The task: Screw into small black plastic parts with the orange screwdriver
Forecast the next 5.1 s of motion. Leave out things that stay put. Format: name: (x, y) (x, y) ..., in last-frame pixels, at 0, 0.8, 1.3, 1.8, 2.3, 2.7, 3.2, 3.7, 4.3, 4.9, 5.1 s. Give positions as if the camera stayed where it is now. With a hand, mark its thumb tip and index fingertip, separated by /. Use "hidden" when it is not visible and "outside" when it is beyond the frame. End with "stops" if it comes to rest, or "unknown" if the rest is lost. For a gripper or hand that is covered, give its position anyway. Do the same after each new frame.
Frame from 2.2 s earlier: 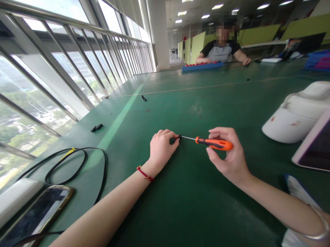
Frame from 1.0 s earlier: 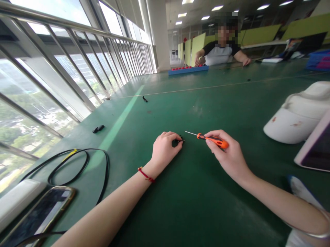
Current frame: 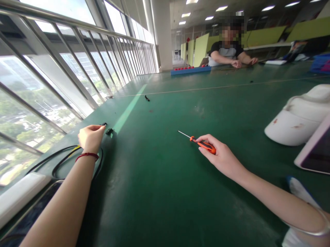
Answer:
orange and black screwdriver: (200, 143) (201, 143) (201, 143) (214, 145) (224, 146) (223, 147) (224, 147) (222, 144) (224, 146) (224, 141) (223, 146)
small black plastic part: (109, 132) (111, 131) (110, 128) (174, 133) (184, 136) (185, 136) stops
left hand: (108, 129)/(104, 129) (112, 131)/(108, 132) (113, 129)/(110, 129) (175, 136)/(175, 134) (186, 138)/(187, 137) (187, 138)/(187, 137) stops
right hand: (200, 148)/(197, 144) (200, 149)/(197, 145) (199, 150)/(197, 145) (207, 146)/(208, 146) (217, 146)/(215, 147) (217, 147)/(215, 148) (217, 146)/(215, 148) (217, 145)/(218, 138) (217, 144)/(220, 140) (217, 146)/(225, 133) (217, 144)/(219, 138)

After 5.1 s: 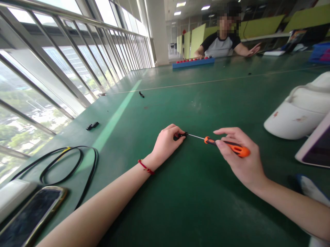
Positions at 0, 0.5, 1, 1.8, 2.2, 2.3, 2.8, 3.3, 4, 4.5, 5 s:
orange and black screwdriver: (221, 144) (221, 140) (217, 145) (215, 140) (216, 143) (217, 145) (217, 144) (216, 147) (217, 146) (216, 146) (216, 140)
right hand: (215, 142)/(216, 135) (212, 145)/(219, 130) (209, 146)/(213, 139) (210, 146)/(214, 132) (210, 146)/(215, 133) (209, 145)/(211, 138) (210, 144)/(213, 138) (210, 148)/(211, 137) (211, 146)/(214, 133) (208, 147)/(209, 138) (210, 146)/(215, 132)

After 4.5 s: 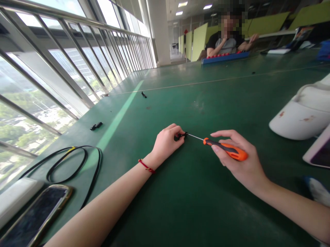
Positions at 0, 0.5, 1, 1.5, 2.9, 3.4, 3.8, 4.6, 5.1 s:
orange and black screwdriver: (220, 146) (220, 140) (220, 147) (218, 142) (218, 139) (219, 148) (219, 153) (217, 150) (217, 144)
right hand: (211, 147)/(213, 138) (214, 146)/(219, 132) (211, 147)/(213, 137) (213, 149)/(214, 135) (214, 147)/(223, 126) (213, 148)/(212, 143) (213, 155)/(210, 154) (210, 151)/(211, 141) (212, 151)/(215, 133)

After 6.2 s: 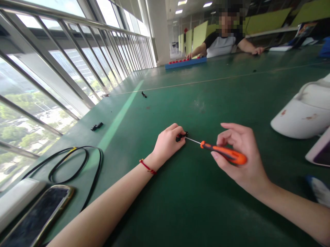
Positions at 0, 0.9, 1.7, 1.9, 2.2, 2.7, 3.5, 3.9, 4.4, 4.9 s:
orange and black screwdriver: (218, 150) (216, 150) (208, 148) (206, 149) stops
small black plastic part: (183, 136) (182, 136) (180, 133) (180, 132) (180, 131) (182, 135) (167, 124) (114, 119) (109, 129) (109, 128)
left hand: (182, 139)/(184, 139) (182, 138)/(184, 138) (180, 134)/(181, 133) (180, 133)/(181, 133) (180, 131)/(181, 131) (183, 137)/(183, 137) (167, 127)/(168, 126) (115, 122)/(112, 121) (108, 128)/(105, 127) (109, 129)/(106, 129)
right hand: (211, 153)/(216, 132) (209, 154)/(210, 139) (204, 157)/(200, 146) (205, 159)/(199, 149) (205, 160)/(198, 149) stops

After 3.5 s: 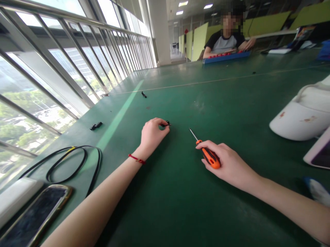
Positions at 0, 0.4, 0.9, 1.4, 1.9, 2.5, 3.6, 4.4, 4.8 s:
orange and black screwdriver: (205, 150) (205, 150) (205, 151) (205, 150) (205, 151) (205, 150) (224, 153) (225, 150) (226, 148)
small black plastic part: (167, 124) (113, 119) (108, 128) (108, 128) (109, 128) (158, 120) (179, 136) stops
left hand: (166, 127)/(167, 126) (115, 122)/(112, 121) (107, 127)/(104, 127) (108, 129)/(105, 128) (109, 130)/(106, 129) (160, 123)/(157, 122) (182, 136)/(184, 135) (184, 137)/(187, 137) (184, 137)/(187, 136)
right hand: (205, 162)/(197, 151) (205, 162)/(197, 152) (205, 162)/(197, 152) (205, 163)/(196, 152) (205, 163)/(197, 152) (206, 164)/(197, 152) (214, 155)/(213, 150) (217, 152)/(217, 151) (222, 145)/(217, 145)

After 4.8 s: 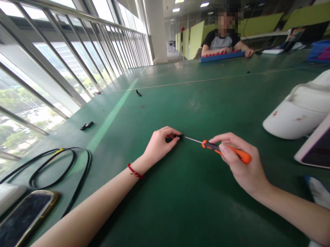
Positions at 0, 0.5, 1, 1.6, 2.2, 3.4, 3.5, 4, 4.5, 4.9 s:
small black plastic part: (176, 137) (176, 137) (177, 137) (179, 137) (179, 138) (179, 139) (179, 138) (184, 140) (180, 140) (180, 139)
left hand: (178, 138)/(181, 136) (177, 138)/(182, 136) (178, 138)/(182, 136) (178, 140)/(184, 138) (179, 140)/(183, 138) (180, 141)/(183, 139) (180, 140)/(182, 139) (185, 145)/(184, 145) (181, 141)/(182, 140) (179, 140)/(181, 139)
right hand: (216, 145)/(211, 145) (214, 149)/(215, 143) (213, 151)/(214, 139) (215, 151)/(217, 138) (212, 151)/(213, 146) (213, 152)/(212, 149) (212, 151)/(210, 149) (208, 150)/(207, 148) (211, 150)/(210, 149) (215, 152)/(214, 154)

